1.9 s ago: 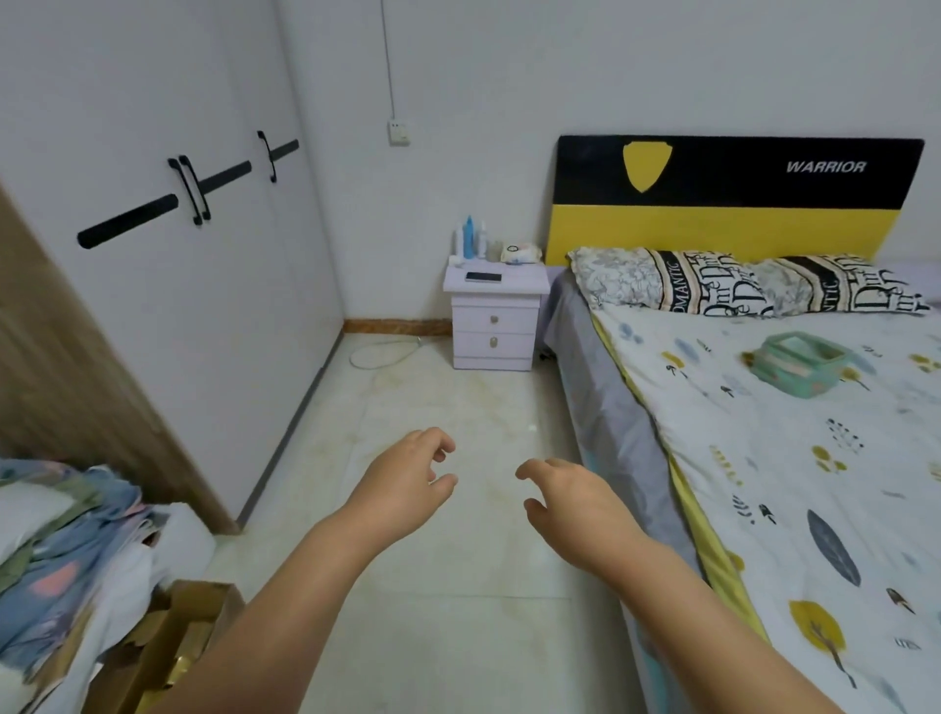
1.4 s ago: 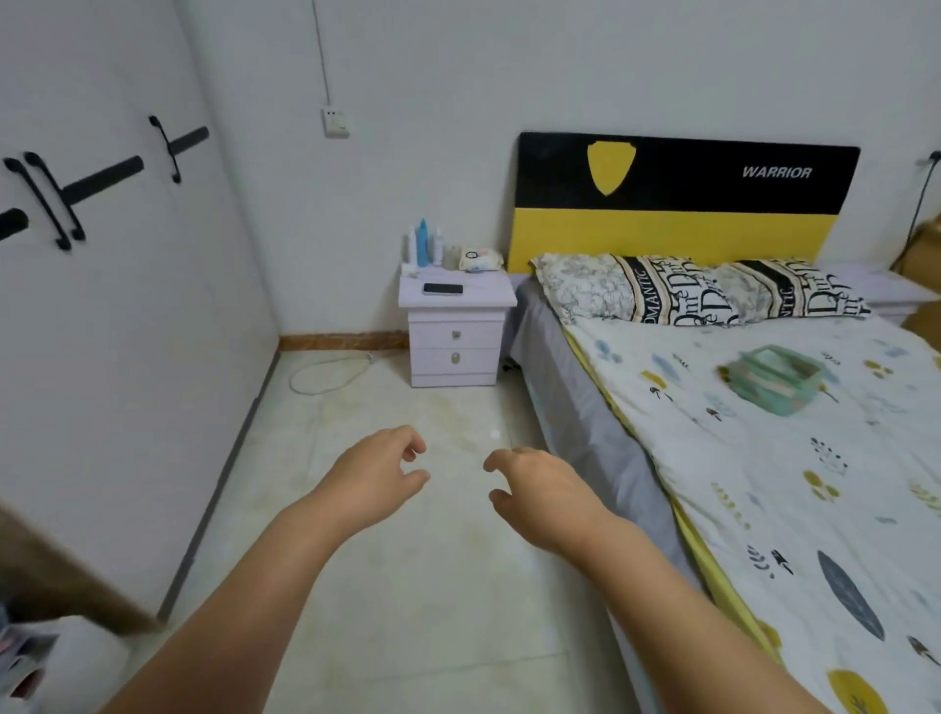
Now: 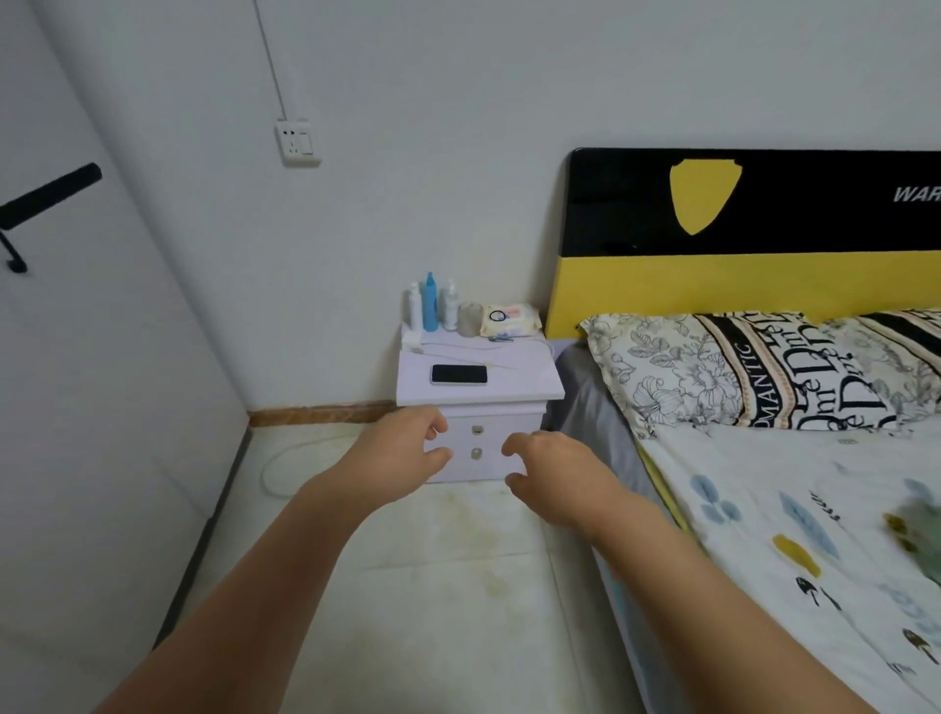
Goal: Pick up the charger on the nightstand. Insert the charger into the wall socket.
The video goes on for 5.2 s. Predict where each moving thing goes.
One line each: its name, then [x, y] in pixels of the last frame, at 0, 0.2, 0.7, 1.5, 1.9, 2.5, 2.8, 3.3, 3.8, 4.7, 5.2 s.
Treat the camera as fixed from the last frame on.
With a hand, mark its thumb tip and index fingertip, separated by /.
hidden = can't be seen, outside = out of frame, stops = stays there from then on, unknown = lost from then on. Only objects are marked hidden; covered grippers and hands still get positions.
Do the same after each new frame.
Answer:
white charger plug: [410, 340] [410, 340] [410, 340] [410, 340] [410, 340] [410, 340] [410, 340] [408, 340] [410, 311] [371, 202] [308, 179]
white charging cable: [468, 355] [468, 355] [468, 355] [468, 355] [468, 355] [468, 355] [468, 355] [468, 355] [485, 305] [422, 224] [337, 205]
left hand: [450, 445]/[446, 427] [455, 406]/[452, 392] [491, 313]/[485, 306] [440, 260]/[437, 258] [428, 267]/[423, 271] [408, 310]/[401, 311] [402, 334]/[397, 334] [400, 350]/[397, 352] [396, 322]/[395, 323] [353, 213]/[351, 216] [288, 190]/[286, 193]
right hand: [512, 469]/[504, 445] [508, 420]/[502, 401] [530, 319]/[523, 313] [472, 258]/[467, 259] [458, 265]/[454, 266] [437, 301]/[434, 304] [425, 323]/[423, 324] [406, 345]/[412, 334] [405, 312]/[413, 308] [365, 199]/[376, 204] [300, 171]/[310, 185]

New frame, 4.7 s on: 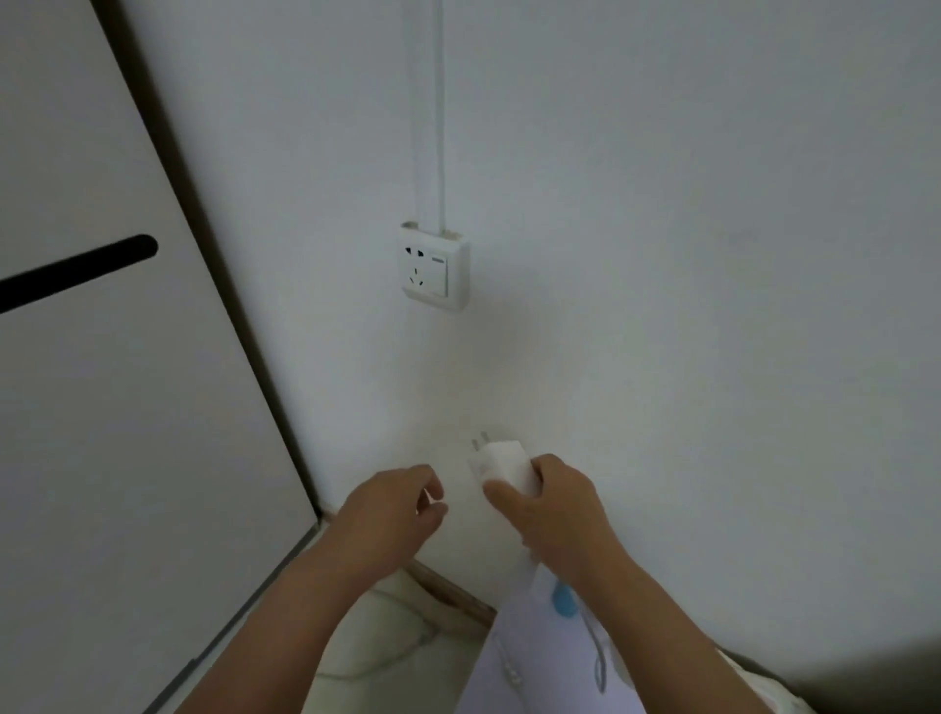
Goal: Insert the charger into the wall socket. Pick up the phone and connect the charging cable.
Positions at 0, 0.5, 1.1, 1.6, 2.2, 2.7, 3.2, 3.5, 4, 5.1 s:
white charger plug: [506, 467] [405, 363] [411, 282] [419, 280] [424, 282] [421, 276] [426, 277] [417, 273] [417, 275] hidden
white charging cable: [595, 655] [403, 487] [343, 376] [362, 357] [355, 347] [352, 351] [346, 351] [325, 361] [356, 407] [334, 541]
left hand: [448, 490]/[446, 483] [348, 384]/[349, 383] [383, 296]/[373, 316] [396, 284]/[393, 293] [395, 278]/[388, 285] [391, 270]/[385, 282] [392, 268]/[388, 281] [387, 272]/[373, 294] [346, 387]/[327, 400] [378, 604]/[382, 616]
right hand: [486, 473]/[513, 477] [383, 356]/[397, 381] [394, 261]/[375, 296] [404, 261]/[382, 289] [406, 256]/[379, 279] [403, 252]/[374, 273] [409, 248]/[380, 269] [401, 244]/[364, 283] [392, 397]/[391, 402] [436, 651]/[436, 645]

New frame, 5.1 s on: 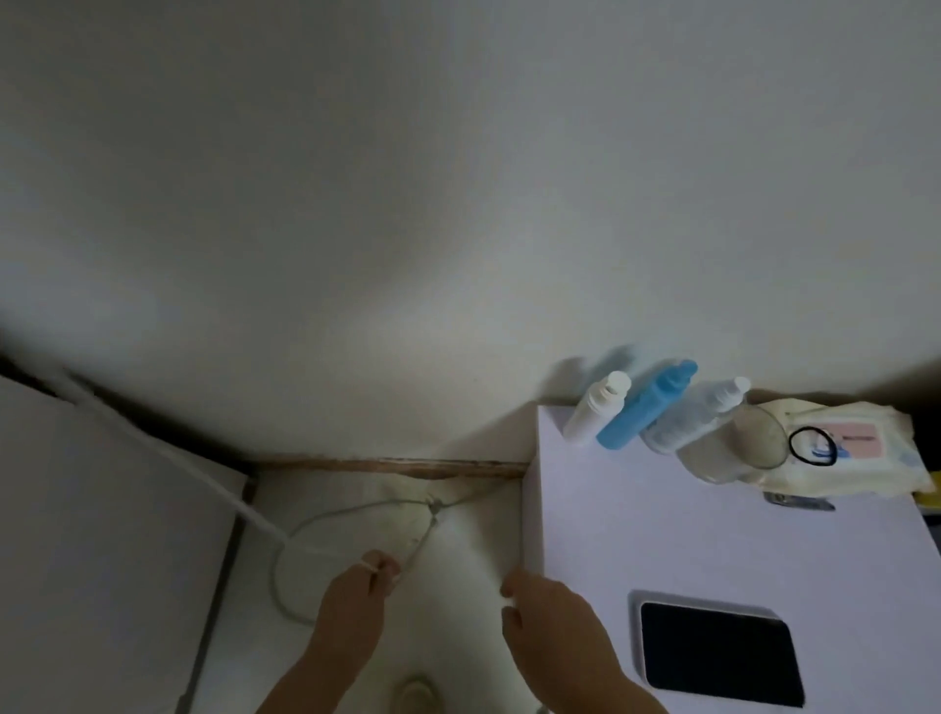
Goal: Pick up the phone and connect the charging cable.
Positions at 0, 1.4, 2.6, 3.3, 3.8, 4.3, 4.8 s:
white charging cable: [272, 530] [529, 539] [471, 665] [476, 628] [461, 639] [449, 640] [457, 627]
black smartphone: [719, 652] [719, 652] [711, 658] [759, 572] [745, 563] [752, 544] [752, 535]
left hand: [387, 566]/[402, 582] [533, 450]/[529, 494] [610, 570]/[630, 596] [640, 552]/[679, 568] [670, 584]/[685, 614] [660, 580]/[673, 614] [666, 573]/[676, 608]
right hand: [506, 591]/[498, 577] [482, 624]/[461, 634] [709, 657]/[727, 627] [755, 555]/[740, 523] [750, 550]/[742, 545] [761, 534]/[753, 513] [756, 526]/[756, 508]

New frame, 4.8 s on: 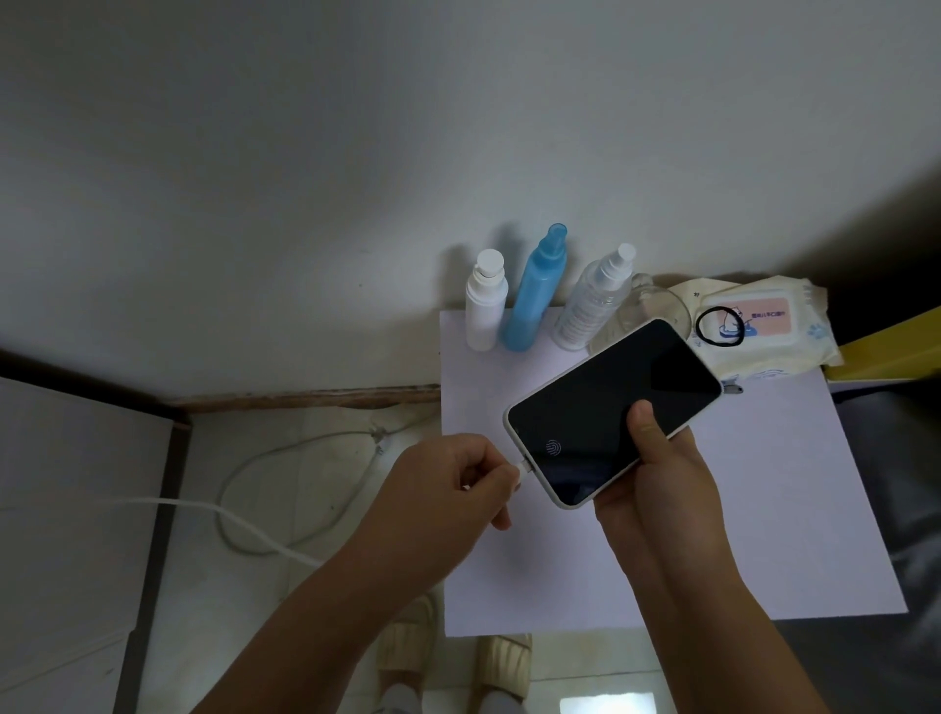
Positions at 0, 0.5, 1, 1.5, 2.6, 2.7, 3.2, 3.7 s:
white charging cable: [262, 536] [264, 561] [286, 551] [287, 584] [303, 566] [301, 566] [302, 521] [309, 519]
black smartphone: [613, 412] [616, 411] [612, 425] [601, 440] [611, 446] [607, 447] [560, 481] [553, 475]
left hand: [515, 460]/[520, 493] [523, 463]/[535, 490] [536, 503]/[549, 527] [531, 535]/[549, 559] [507, 479]/[552, 486] [504, 478]/[552, 481] [471, 475]/[498, 477] [488, 475]/[492, 466]
right hand: [628, 405]/[626, 385] [631, 402]/[620, 367] [631, 410]/[617, 376] [638, 428]/[608, 413] [636, 434]/[610, 426] [633, 439]/[596, 426] [580, 498]/[566, 520] [571, 497]/[566, 521]

